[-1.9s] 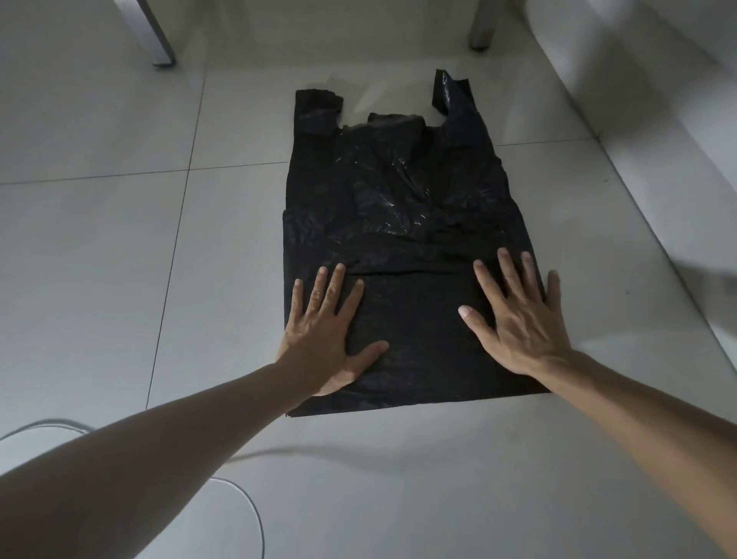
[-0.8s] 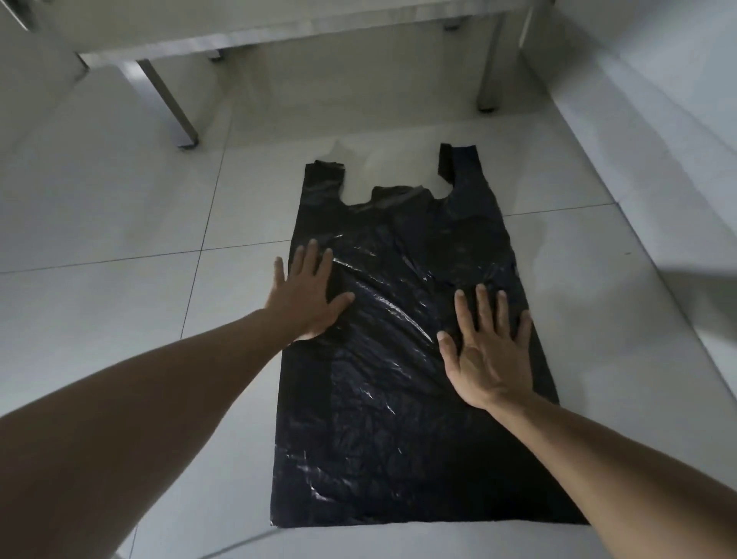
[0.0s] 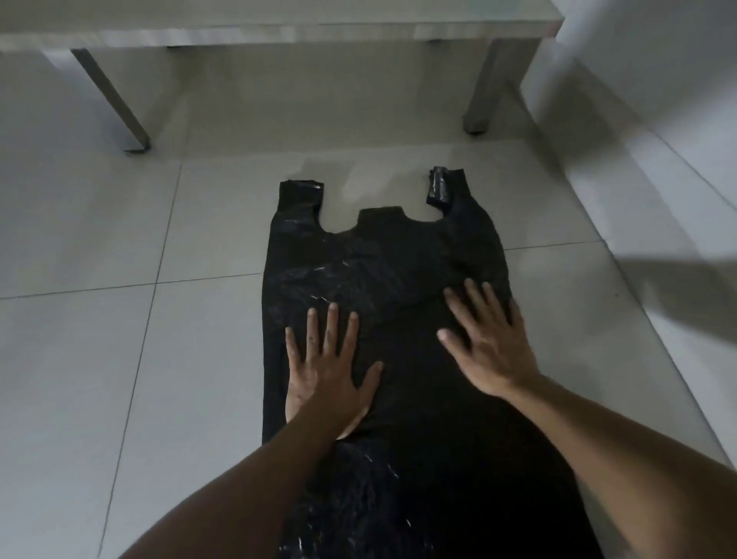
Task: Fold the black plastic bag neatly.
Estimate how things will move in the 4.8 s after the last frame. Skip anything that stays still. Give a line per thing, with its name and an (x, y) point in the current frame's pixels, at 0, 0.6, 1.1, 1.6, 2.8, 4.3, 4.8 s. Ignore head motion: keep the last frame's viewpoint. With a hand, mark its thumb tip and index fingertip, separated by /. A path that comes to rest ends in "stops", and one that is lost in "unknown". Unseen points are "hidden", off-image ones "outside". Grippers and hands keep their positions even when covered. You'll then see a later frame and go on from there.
black plastic bag: (405, 375) (404, 357) (400, 351) (398, 336) (393, 340) (405, 380) (411, 392)
left hand: (377, 360)/(350, 311) (380, 359)/(348, 323) (403, 297)/(375, 253) (401, 295)/(374, 251) (338, 248)/(304, 212) (381, 306)/(360, 266) (382, 355)/(364, 305)
right hand: (441, 331)/(446, 292) (459, 272)/(473, 239) (473, 199)/(469, 182) (459, 146)/(467, 141) (414, 265)/(425, 231) (445, 285)/(453, 247) (453, 332)/(451, 286)

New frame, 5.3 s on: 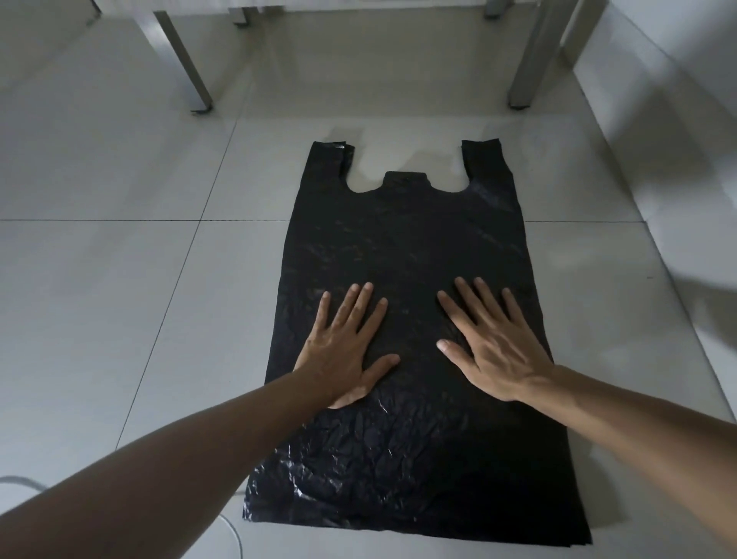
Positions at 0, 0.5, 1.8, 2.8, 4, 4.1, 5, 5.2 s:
black plastic bag: (409, 346) (408, 347) (413, 319) (403, 292) (418, 307) (418, 304) (430, 315) (435, 316)
left hand: (396, 351)/(382, 294) (386, 368)/(376, 314) (459, 235)/(449, 190) (446, 225)/(442, 187) (439, 220)/(443, 186) (446, 224)/(455, 189) (498, 213)/(461, 213) (498, 207)/(454, 215)
right hand: (442, 337)/(446, 296) (435, 369)/(439, 320) (470, 222)/(478, 188) (491, 160)/(488, 153) (495, 258)/(482, 244) (500, 258)/(481, 244) (516, 213)/(505, 201) (515, 210)/(505, 202)

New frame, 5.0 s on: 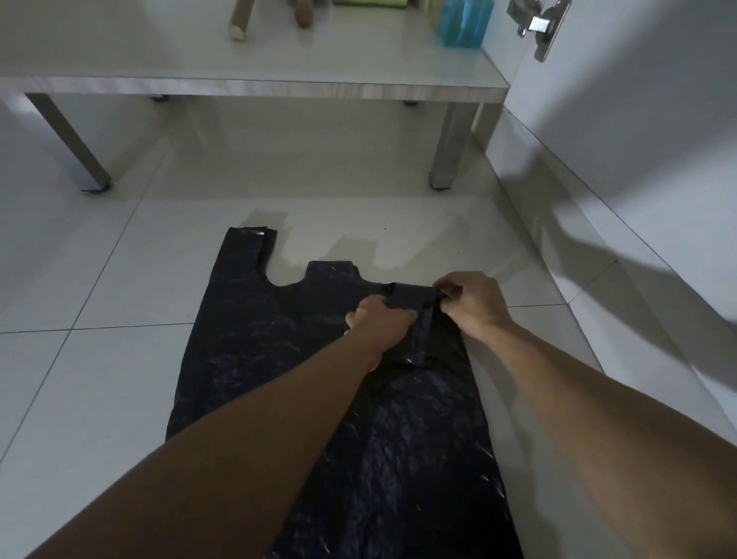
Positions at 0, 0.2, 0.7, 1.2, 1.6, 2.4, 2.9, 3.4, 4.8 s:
black plastic bag: (363, 426) (369, 426) (352, 420) (349, 423) (336, 416) (337, 407) (332, 419) (340, 448) (348, 433)
left hand: (425, 309)/(391, 302) (427, 299)/(385, 301) (408, 306)/(395, 295) (383, 337)/(377, 339) (267, 283)/(253, 260) (262, 272)/(238, 261) (247, 277)/(241, 256) (255, 389)/(261, 362) (250, 309)/(247, 294)
right hand: (446, 301)/(434, 288) (444, 299)/(434, 290) (432, 297)/(432, 293) (446, 295)/(427, 253) (363, 318)/(406, 283) (361, 319)/(406, 284) (361, 319)/(407, 284) (380, 347)/(392, 302) (425, 301)/(421, 282)

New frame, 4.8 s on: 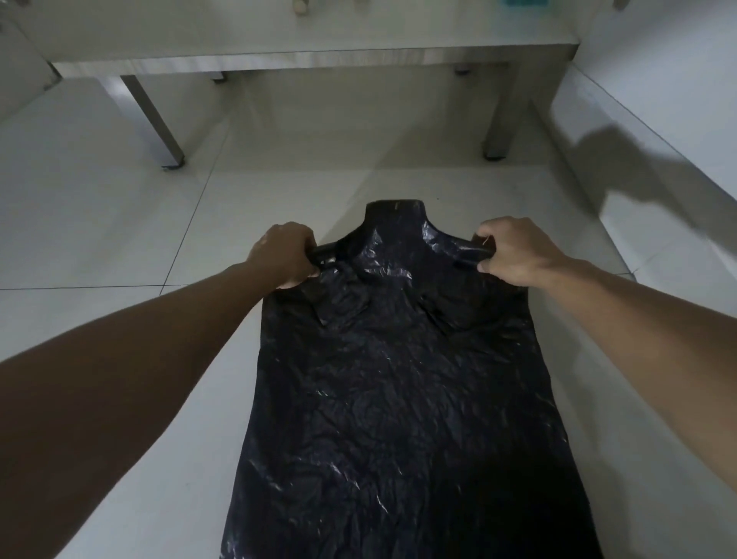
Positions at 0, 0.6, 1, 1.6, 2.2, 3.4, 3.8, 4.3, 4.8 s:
black plastic bag: (405, 386) (422, 476) (421, 480) (423, 478) (423, 477) (425, 482) (416, 476) (416, 485) (417, 461)
left hand: (316, 270)/(313, 256) (271, 350)/(287, 335) (285, 390)/(298, 353) (422, 410)/(416, 331) (383, 401)/(398, 355) (349, 441)/(272, 383) (323, 448)/(271, 402) (292, 456)/(262, 391) (316, 397)/(325, 392)
right hand: (481, 266)/(477, 248) (539, 339)/(527, 320) (531, 378)/(520, 355) (528, 386)/(521, 361) (446, 423)/(458, 385) (513, 436)/(542, 390) (535, 492)/(555, 454) (545, 461)/(548, 408) (509, 420)/(493, 401)

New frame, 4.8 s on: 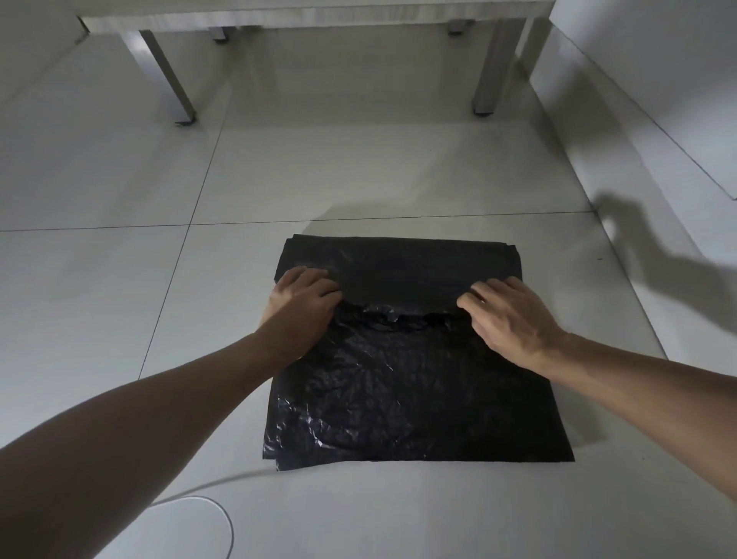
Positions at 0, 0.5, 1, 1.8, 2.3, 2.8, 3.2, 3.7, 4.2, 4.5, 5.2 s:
black plastic bag: (410, 350) (418, 351) (421, 351) (424, 351) (428, 349) (426, 347) stops
left hand: (329, 303)/(335, 301) (363, 333)/(367, 310) (388, 307)/(394, 292) (398, 298)/(378, 261) (392, 321)/(355, 269) (328, 317)/(301, 283) (323, 326)/(300, 287) (328, 335)/(303, 295) (333, 338)/(300, 305) (334, 338)/(300, 311) (381, 293)/(371, 245)
right hand: (484, 320)/(472, 304) (485, 317)/(476, 304) (488, 306)/(484, 297) (455, 282)/(459, 264) (444, 289)/(456, 249) (395, 420)/(371, 369) (372, 410)/(354, 356) (363, 402)/(349, 351) (418, 309)/(396, 283) (447, 331)/(415, 297) (437, 325)/(403, 294)

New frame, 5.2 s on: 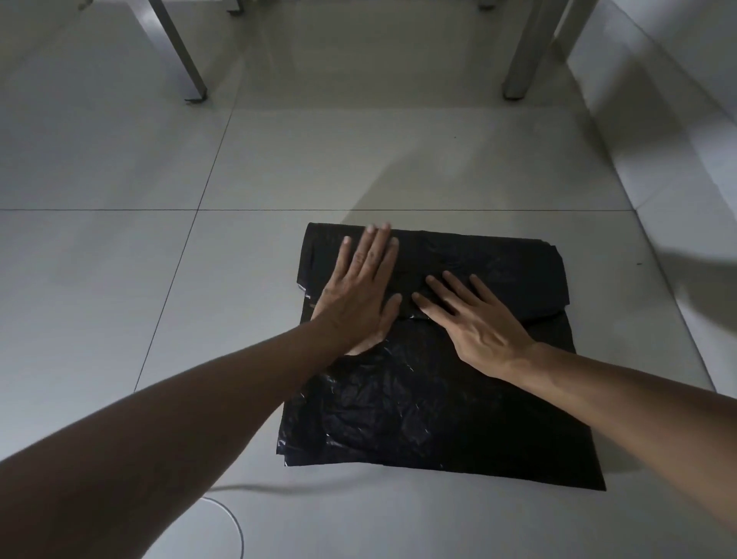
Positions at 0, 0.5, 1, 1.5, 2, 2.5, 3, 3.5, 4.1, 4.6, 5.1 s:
black plastic bag: (438, 352) (437, 354) (434, 354) (434, 352) (447, 335) (435, 353) (435, 350) (435, 351) (434, 349) (435, 349) (441, 355)
left hand: (398, 292)/(389, 240) (377, 287)/(353, 242) (378, 288)/(353, 243) (348, 259)/(348, 221) (300, 263)/(307, 262) (290, 400)/(315, 381) (426, 354)/(426, 302) (401, 348)/(366, 292) (408, 337)/(390, 284) (342, 333)/(301, 302) (345, 368)/(306, 344)
right hand: (455, 328)/(420, 293) (418, 300)/(412, 264) (492, 277)/(514, 240) (515, 277)/(521, 246) (591, 291)/(584, 267) (580, 424)/(547, 372) (452, 343)/(457, 300) (497, 328)/(519, 286) (468, 327)/(492, 284) (531, 335)/(583, 316) (531, 380)/(556, 370)

